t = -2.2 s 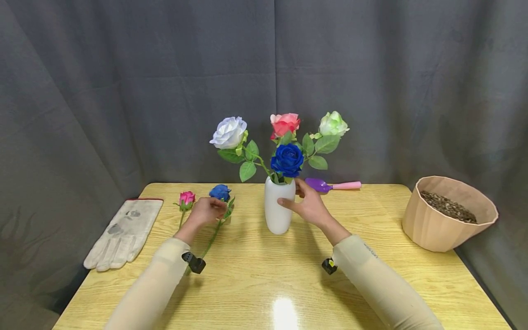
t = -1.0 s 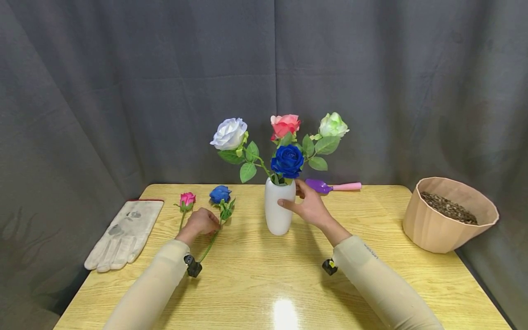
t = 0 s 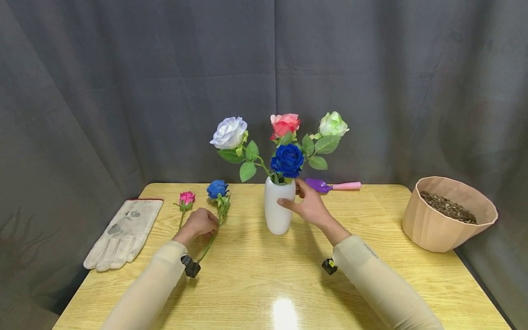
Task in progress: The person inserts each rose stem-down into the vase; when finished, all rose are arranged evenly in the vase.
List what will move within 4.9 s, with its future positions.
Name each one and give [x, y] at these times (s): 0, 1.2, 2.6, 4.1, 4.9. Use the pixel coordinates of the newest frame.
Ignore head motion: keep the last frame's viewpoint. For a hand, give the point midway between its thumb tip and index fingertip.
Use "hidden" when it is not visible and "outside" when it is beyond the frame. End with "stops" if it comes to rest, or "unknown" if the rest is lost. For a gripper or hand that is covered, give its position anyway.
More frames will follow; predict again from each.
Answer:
lighter blue rose with leafy stem: [218, 191] [199, 164] [153, 170] [159, 170] [194, 178]
left hand: [222, 222] [220, 194] [213, 175] [228, 163] [256, 171]

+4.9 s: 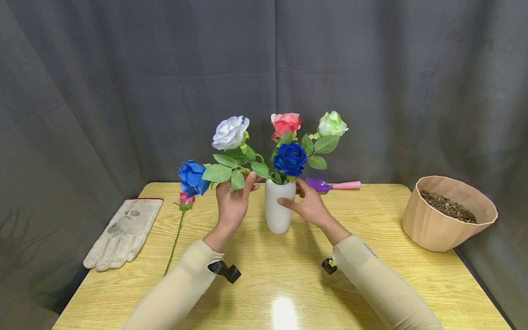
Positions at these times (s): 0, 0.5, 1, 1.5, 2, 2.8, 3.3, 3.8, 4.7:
lighter blue rose with leafy stem: [194, 178] [210, 186] [217, 176] [224, 166] [226, 170] [228, 176] stops

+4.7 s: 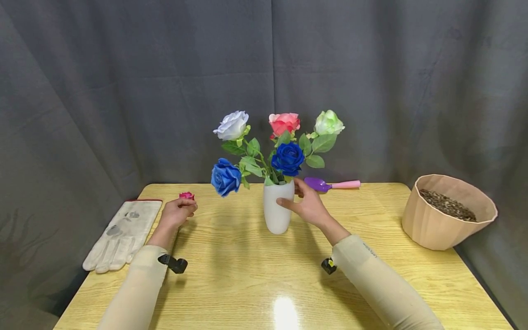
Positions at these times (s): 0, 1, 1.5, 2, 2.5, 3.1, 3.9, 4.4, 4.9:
small hot pink rose: [186, 196] [186, 196] [185, 200] [185, 189] [186, 171] [187, 152] [165, 144] [158, 147] [156, 150]
left hand: [202, 201] [189, 218] [187, 222] [193, 214] [199, 198] [205, 184] [207, 168] [208, 163] [208, 160]

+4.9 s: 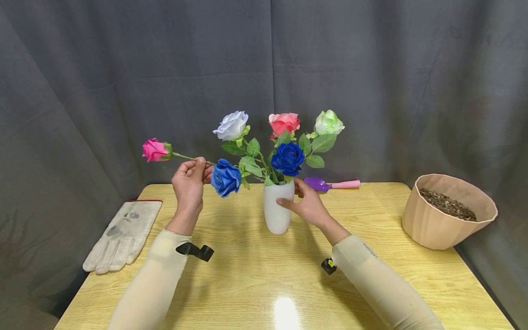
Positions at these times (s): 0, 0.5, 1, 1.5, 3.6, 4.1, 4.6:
small hot pink rose: [156, 150] [166, 151] [182, 153] [189, 160] [214, 145] [228, 145] hidden
left hand: [208, 160] [218, 161] [229, 167] [232, 168] [252, 174] [258, 179] unknown

